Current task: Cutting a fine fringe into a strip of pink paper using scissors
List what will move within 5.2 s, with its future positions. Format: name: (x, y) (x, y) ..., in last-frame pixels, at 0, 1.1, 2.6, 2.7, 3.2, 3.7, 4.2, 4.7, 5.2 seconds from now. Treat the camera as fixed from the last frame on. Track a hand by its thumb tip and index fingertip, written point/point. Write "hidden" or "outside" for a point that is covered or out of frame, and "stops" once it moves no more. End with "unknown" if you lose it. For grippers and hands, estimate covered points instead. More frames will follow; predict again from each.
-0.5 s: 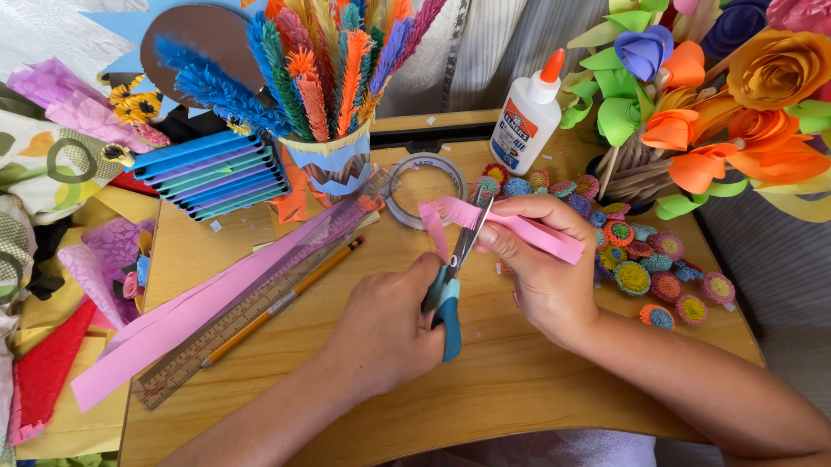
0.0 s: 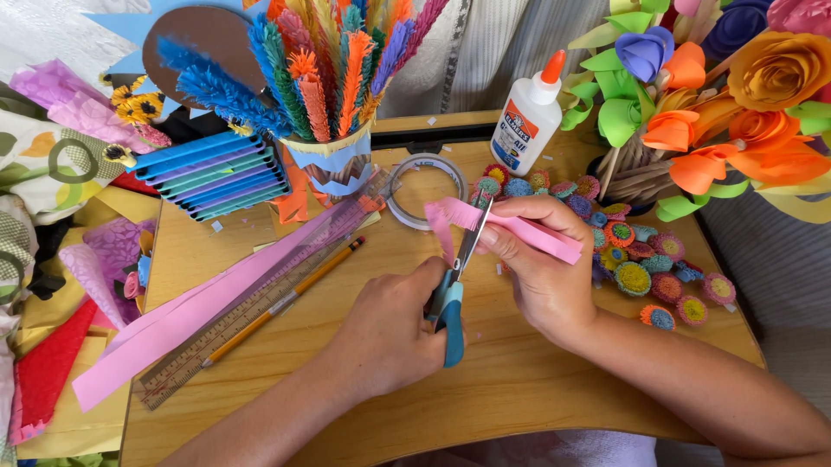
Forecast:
fringed pink paper strip: (496, 221) (496, 217) (496, 221) (496, 219) (496, 218) (496, 215) (496, 215) (495, 219) (508, 205)
left hand: (476, 337)/(440, 306) (430, 319)/(430, 292) (472, 334)/(433, 303) (464, 325)/(434, 301) (473, 330)/(431, 302) (433, 320)/(435, 294) (433, 322)/(433, 296) (479, 335)/(438, 298) (445, 323)/(435, 293)
right hand: (484, 234)/(496, 214) (486, 228)/(498, 209) (483, 236)/(497, 215) (486, 232)/(498, 214) (487, 232)/(499, 211) (488, 230)/(500, 211) (488, 231)/(500, 210) (485, 234)/(500, 213) (510, 207)/(515, 184)

